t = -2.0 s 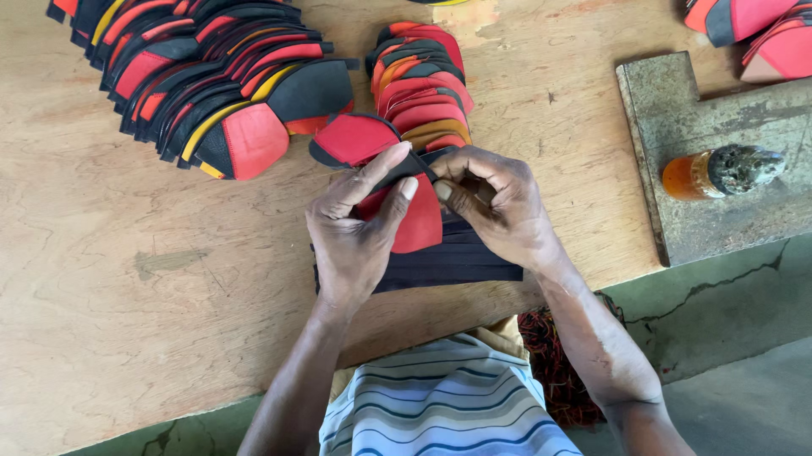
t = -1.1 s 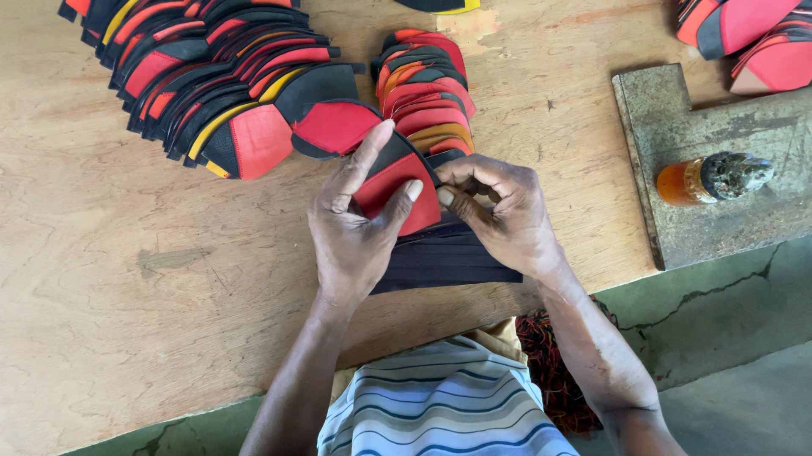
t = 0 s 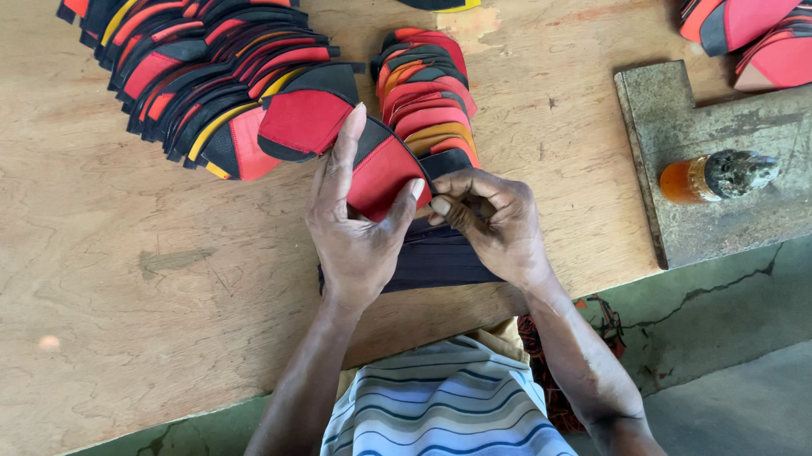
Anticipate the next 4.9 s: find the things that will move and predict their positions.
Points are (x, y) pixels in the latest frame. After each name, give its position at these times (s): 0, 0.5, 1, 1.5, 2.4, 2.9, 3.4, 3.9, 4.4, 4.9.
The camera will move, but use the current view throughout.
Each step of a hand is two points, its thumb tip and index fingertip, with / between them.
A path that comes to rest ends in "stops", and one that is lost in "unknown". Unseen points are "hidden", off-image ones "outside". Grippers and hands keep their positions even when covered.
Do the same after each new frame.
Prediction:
red and black leather panel: (363, 147) (369, 152) (343, 157) (355, 153) (408, 153) (451, 232) (456, 231) (455, 215) (437, 212) (346, 173)
left hand: (416, 184)/(358, 115) (423, 188)/(363, 116) (422, 180)/(406, 140) (398, 190)/(416, 155) (459, 258)/(469, 221) (452, 223)/(445, 204) (442, 225)/(453, 205) (440, 211)/(442, 202) (415, 206)/(416, 197) (312, 189)/(310, 149)
right hand: (438, 206)/(438, 191) (451, 198)/(442, 195) (437, 202)/(434, 197) (443, 190)/(437, 160) (445, 177)/(452, 165) (461, 212)/(457, 200) (464, 224)/(466, 206) (480, 205)/(487, 191) (466, 196)/(492, 199) (393, 153)/(407, 148)

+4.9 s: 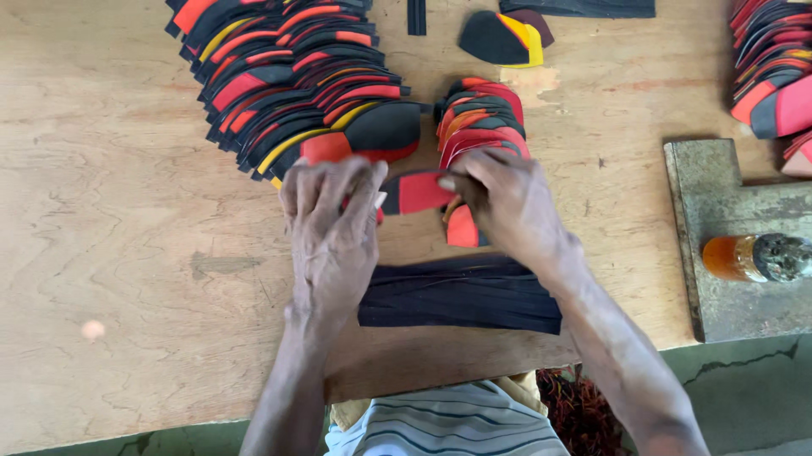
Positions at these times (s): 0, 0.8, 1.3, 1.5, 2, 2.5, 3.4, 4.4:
red and black leather panel: (401, 194) (353, 149) stops
black and orange leather panel: (467, 225) (467, 225) (467, 225) (467, 225) (497, 212) (492, 229) (453, 244) (459, 232)
thin black trim strip: hidden hidden (496, 199) (574, 208) (583, 230) (584, 246) (531, 219) (490, 259)
left hand: (373, 204)/(380, 169) (392, 245)/(391, 209) (405, 267)/(416, 258) (417, 257)/(420, 255) (470, 238)/(497, 190) (482, 230)/(494, 213) (469, 193)/(463, 203) (445, 188)/(451, 206)
right hand: (447, 181)/(461, 179) (429, 263)/(419, 253) (520, 209)/(515, 205) (598, 215)/(599, 179) (579, 226)/(583, 218) (583, 216)/(582, 211) (523, 207)/(525, 212) (469, 258)/(472, 246)

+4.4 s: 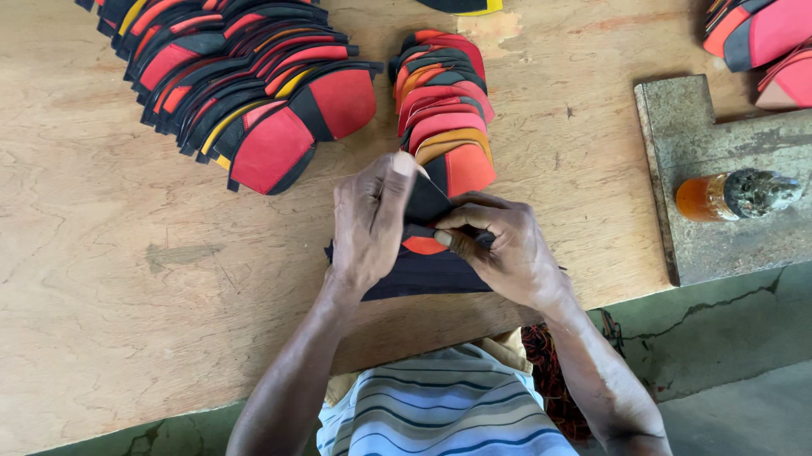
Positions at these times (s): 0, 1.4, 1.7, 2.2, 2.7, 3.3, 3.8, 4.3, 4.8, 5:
black and orange leather panel: (425, 209) (433, 222) (429, 220) (418, 217) (430, 220) (434, 213) (456, 237) (455, 236) (450, 231) (453, 226)
thin black trim strip: (459, 236) (460, 243) (460, 238) (453, 243) (453, 241) (481, 204) (468, 191) (468, 196) (505, 208) (465, 193)
left hand: (405, 164)/(414, 182) (425, 170)/(420, 188) (424, 177)/(430, 191) (399, 160)/(410, 188) (423, 169)/(405, 200) (435, 180)/(439, 170) (455, 206)/(455, 172) (450, 203)/(453, 184) stops
right hand: (438, 236)/(439, 223) (444, 247)/(440, 235) (444, 236)/(442, 227) (441, 244)/(439, 232) (440, 245)/(444, 233) (487, 208)/(485, 201) (478, 194)/(478, 195) (471, 199)/(474, 191) (476, 197)/(480, 168) (472, 199)/(473, 189)

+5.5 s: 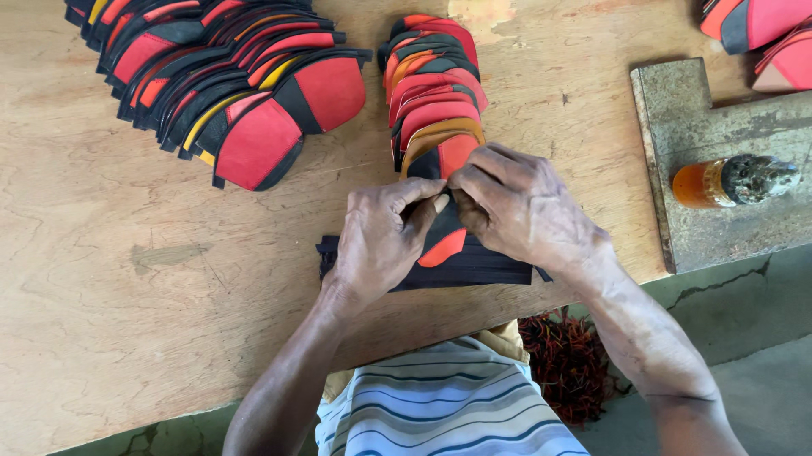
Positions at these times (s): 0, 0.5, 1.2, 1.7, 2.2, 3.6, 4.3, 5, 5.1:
black and orange leather panel: (441, 228) (444, 226) (439, 228) (440, 226) (436, 226) (425, 216) (423, 211) (405, 187) (405, 187)
thin black trim strip: (457, 193) (473, 189) (499, 203) (483, 193) (479, 192) (438, 181) (447, 180) (440, 176) (440, 175)
left hand: (442, 198)/(445, 182) (441, 197)/(440, 181) (437, 196)/(439, 181) (435, 198)/(438, 182) (431, 191)/(433, 180) (422, 179)/(404, 157) (427, 182)/(425, 165) (420, 181)/(407, 139) (423, 180)/(408, 139)
right hand: (468, 203)/(458, 187) (476, 187)/(477, 180) (519, 148)/(510, 145) (457, 192)/(456, 181) (479, 173)/(465, 155) (449, 201)/(440, 178) (455, 196)/(448, 180) stops

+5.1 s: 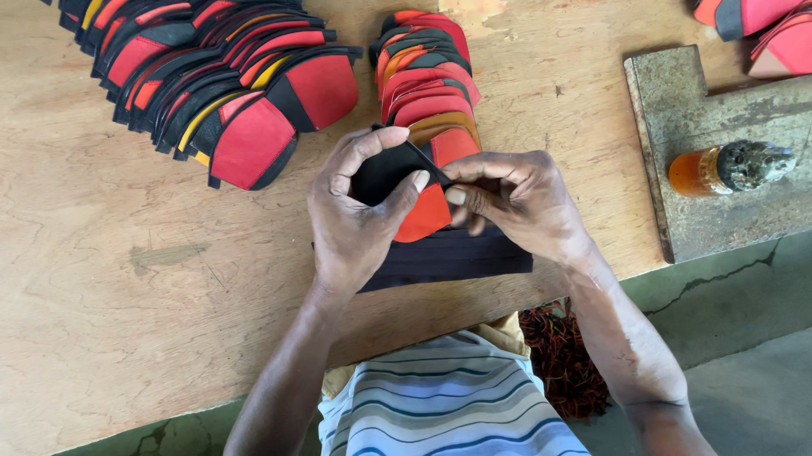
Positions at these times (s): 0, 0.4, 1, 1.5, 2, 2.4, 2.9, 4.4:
black and orange leather panel: (401, 185) (417, 189) (414, 189) (422, 199) (405, 188) (405, 187) (406, 181) (408, 179)
thin black trim strip: (436, 172) (451, 174) (459, 183) (463, 176) (438, 177) (438, 173) (442, 166) (440, 162)
left hand: (419, 178)/(402, 136) (438, 186)/(422, 143) (432, 179)/(417, 137) (435, 193)/(431, 158) (405, 173)/(405, 140) (406, 177)/(406, 141) (414, 171)/(405, 131) (424, 170)/(412, 128)
right hand: (453, 193)/(444, 174) (477, 191)/(462, 178) (489, 235)/(463, 195) (480, 217)/(476, 148) (443, 197)/(440, 169) (449, 190)/(444, 172) (448, 187)/(445, 167) (454, 175)/(450, 167)

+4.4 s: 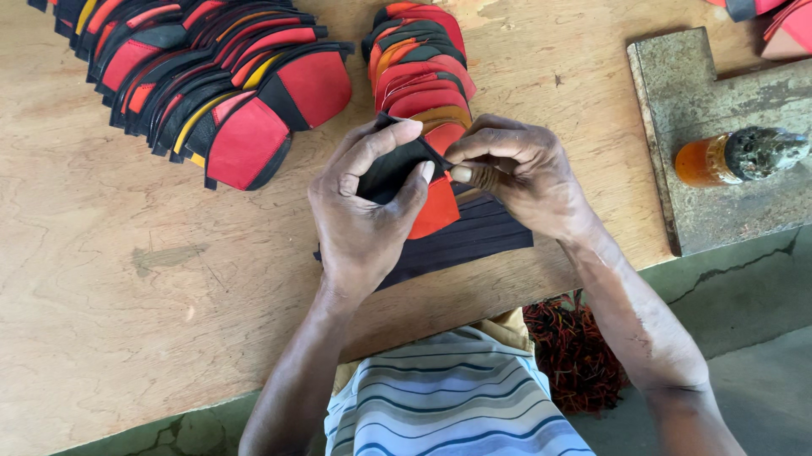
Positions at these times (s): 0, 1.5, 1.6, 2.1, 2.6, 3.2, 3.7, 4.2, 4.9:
black and orange leather panel: (409, 177) (390, 155) (390, 155) (393, 158) (395, 161) (421, 171) (419, 179) (427, 186) (433, 188)
thin black trim strip: (440, 160) (429, 142) (428, 142) (428, 142) (430, 143) (444, 154) (423, 146) (422, 152) (432, 157)
left hand: (424, 169)/(410, 127) (421, 161)/(381, 103) (423, 161)/(380, 101) (433, 174)/(388, 95) (425, 163)/(377, 107) (399, 166)/(396, 121) (397, 163)/(354, 118) (410, 168)/(367, 118) (418, 167)/(411, 142)
right hand: (455, 173)/(451, 165) (454, 184)/(447, 166) (455, 186)/(447, 167) (457, 181)/(450, 176) (448, 180)/(442, 166) (446, 177)/(445, 153) (434, 160)/(437, 158) (439, 160)/(438, 145) (438, 166)/(445, 148)

